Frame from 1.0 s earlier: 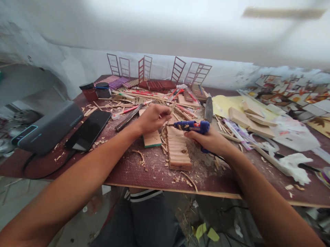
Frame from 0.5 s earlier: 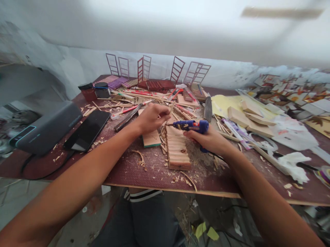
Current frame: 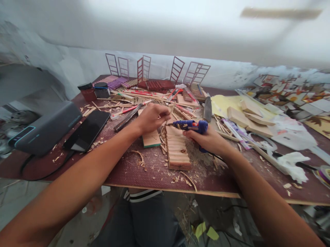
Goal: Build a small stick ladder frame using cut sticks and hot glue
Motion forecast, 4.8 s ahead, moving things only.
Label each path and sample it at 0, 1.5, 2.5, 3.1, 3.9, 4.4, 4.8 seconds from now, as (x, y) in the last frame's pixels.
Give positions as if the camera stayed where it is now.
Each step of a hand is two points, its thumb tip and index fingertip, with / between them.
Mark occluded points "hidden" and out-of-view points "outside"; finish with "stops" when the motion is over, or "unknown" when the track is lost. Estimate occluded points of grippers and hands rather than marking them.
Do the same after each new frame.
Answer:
blue hot glue gun: (194, 127) (204, 121) (210, 124) (208, 124) (192, 127) stops
left hand: (169, 118)/(167, 122) (171, 117)/(167, 121) (174, 117)/(173, 115) (170, 116)/(168, 119) (171, 116)/(166, 119) stops
right hand: (183, 133)/(190, 136) (192, 125)/(197, 132) (197, 129)/(208, 136) (195, 128)/(201, 135) (181, 133)/(188, 134) stops

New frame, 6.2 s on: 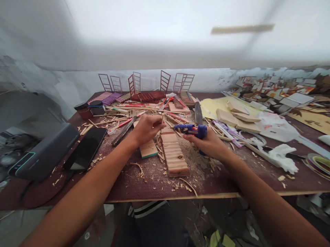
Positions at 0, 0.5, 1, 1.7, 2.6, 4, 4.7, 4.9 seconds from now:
blue hot glue gun: (194, 130) (194, 131) (197, 130) (198, 130) (198, 131) (203, 127) (203, 127) (205, 125)
left hand: (165, 125)/(161, 130) (166, 125)/(159, 131) (168, 125)/(163, 124) (167, 125)/(164, 119) stops
right hand: (183, 136)/(188, 141) (183, 137)/(190, 142) (186, 135)/(192, 139) (186, 136)/(193, 139) (187, 137)/(195, 140) (191, 135)/(197, 136) (191, 135)/(200, 140) (192, 132)/(196, 135)

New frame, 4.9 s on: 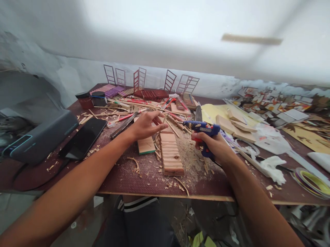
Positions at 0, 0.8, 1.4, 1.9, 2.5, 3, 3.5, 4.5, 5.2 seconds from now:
blue hot glue gun: (205, 128) (205, 128) (205, 128) (230, 128) (206, 120) (205, 124) (204, 123) (201, 123) (209, 131)
long white glue stick: hidden hidden hidden hidden hidden (221, 137) (220, 138) (226, 132) (246, 151)
left hand: (168, 126)/(165, 120) (168, 125)/(165, 120) (169, 123)/(166, 117) (163, 105)/(158, 116) (213, 138)/(203, 132) (215, 139)/(203, 133) (212, 140)/(202, 134) (202, 125)/(208, 130) (214, 144)/(208, 136)
right hand: (192, 134)/(195, 137) (192, 132)/(196, 137) (192, 130)/(197, 139) (230, 124)/(214, 129) (232, 124)/(218, 132) (222, 130)/(221, 133) (222, 128)/(222, 129) (225, 123)/(224, 130) (254, 159)/(248, 154)

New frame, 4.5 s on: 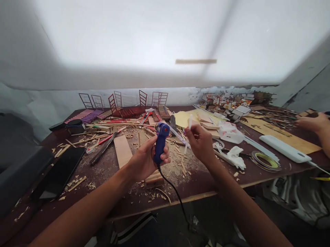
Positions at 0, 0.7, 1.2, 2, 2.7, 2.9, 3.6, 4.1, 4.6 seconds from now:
blue hot glue gun: (162, 134) (169, 139) (173, 143) (176, 147) (174, 146) (176, 147) (168, 139) (197, 139) (173, 129)
long white glue stick: (188, 135) (200, 148) (198, 153) (198, 152) (194, 154) (212, 186) (214, 157) (252, 173) (218, 122)
left hand: (162, 135)/(170, 138) (172, 149)/(171, 143) (175, 153)/(174, 149) (177, 158)/(177, 156) (174, 156)/(174, 157) (175, 157)/(177, 158) (171, 145)/(174, 142) (177, 157)/(183, 143) (133, 132)/(132, 138)
right hand: (185, 128)/(187, 133) (206, 154)/(201, 150) (199, 156)/(201, 163) (194, 157)/(193, 161) (193, 158)/(196, 167) (195, 155)/(201, 170) (198, 182)/(194, 179) (186, 140)/(180, 144) (165, 137)/(170, 138)

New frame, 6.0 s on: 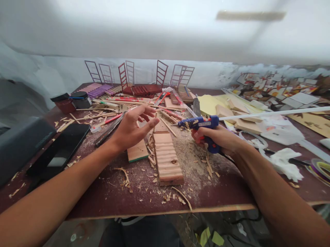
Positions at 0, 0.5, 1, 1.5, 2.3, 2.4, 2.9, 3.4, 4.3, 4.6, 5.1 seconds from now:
blue hot glue gun: (204, 125) (201, 125) (199, 126) (199, 127) (198, 127) (198, 127) (217, 120) (237, 149) (245, 152) stops
long white glue stick: (273, 114) (266, 112) (263, 110) (261, 111) (258, 112) (258, 112) (287, 120) (240, 208) (241, 219) stops
short thin wooden stick: hidden hidden hidden hidden hidden hidden hidden hidden hidden (172, 103) (175, 117)
left hand: (159, 120)/(156, 115) (157, 121)/(155, 117) (156, 120)/(155, 116) (157, 120)/(155, 117) (156, 120)/(155, 116) (156, 120)/(155, 116) (154, 119)/(154, 116) (152, 120)/(152, 116) (153, 122)/(155, 111) (155, 124)/(155, 117) (158, 142)/(159, 108)
right hand: (192, 134)/(199, 137) (190, 134)/(203, 139) (188, 134)/(203, 140) (187, 134)/(203, 140) (185, 136)/(201, 140) (186, 136)/(201, 141) (201, 126)/(208, 134) (234, 159)/(234, 155) (168, 123)/(167, 126) (167, 108)/(172, 111) (169, 120)/(177, 124)

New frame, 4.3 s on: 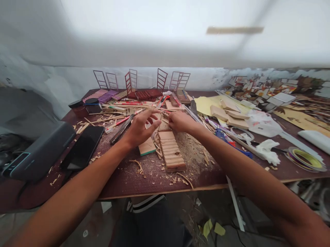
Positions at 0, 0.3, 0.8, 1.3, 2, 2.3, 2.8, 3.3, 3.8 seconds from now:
short thin wooden stick: hidden (174, 107) (177, 117) stops
left hand: (160, 123)/(161, 113) (161, 124)/(161, 118) (164, 139)/(164, 111) (163, 139)/(164, 113) (163, 139)/(164, 114) (165, 139)/(165, 114) (163, 123)/(163, 125) (162, 124)/(161, 125) (163, 125)/(161, 122)
right hand: (170, 123)/(170, 125) (170, 110)/(174, 113) (172, 120)/(179, 124) (172, 123)/(177, 125) stops

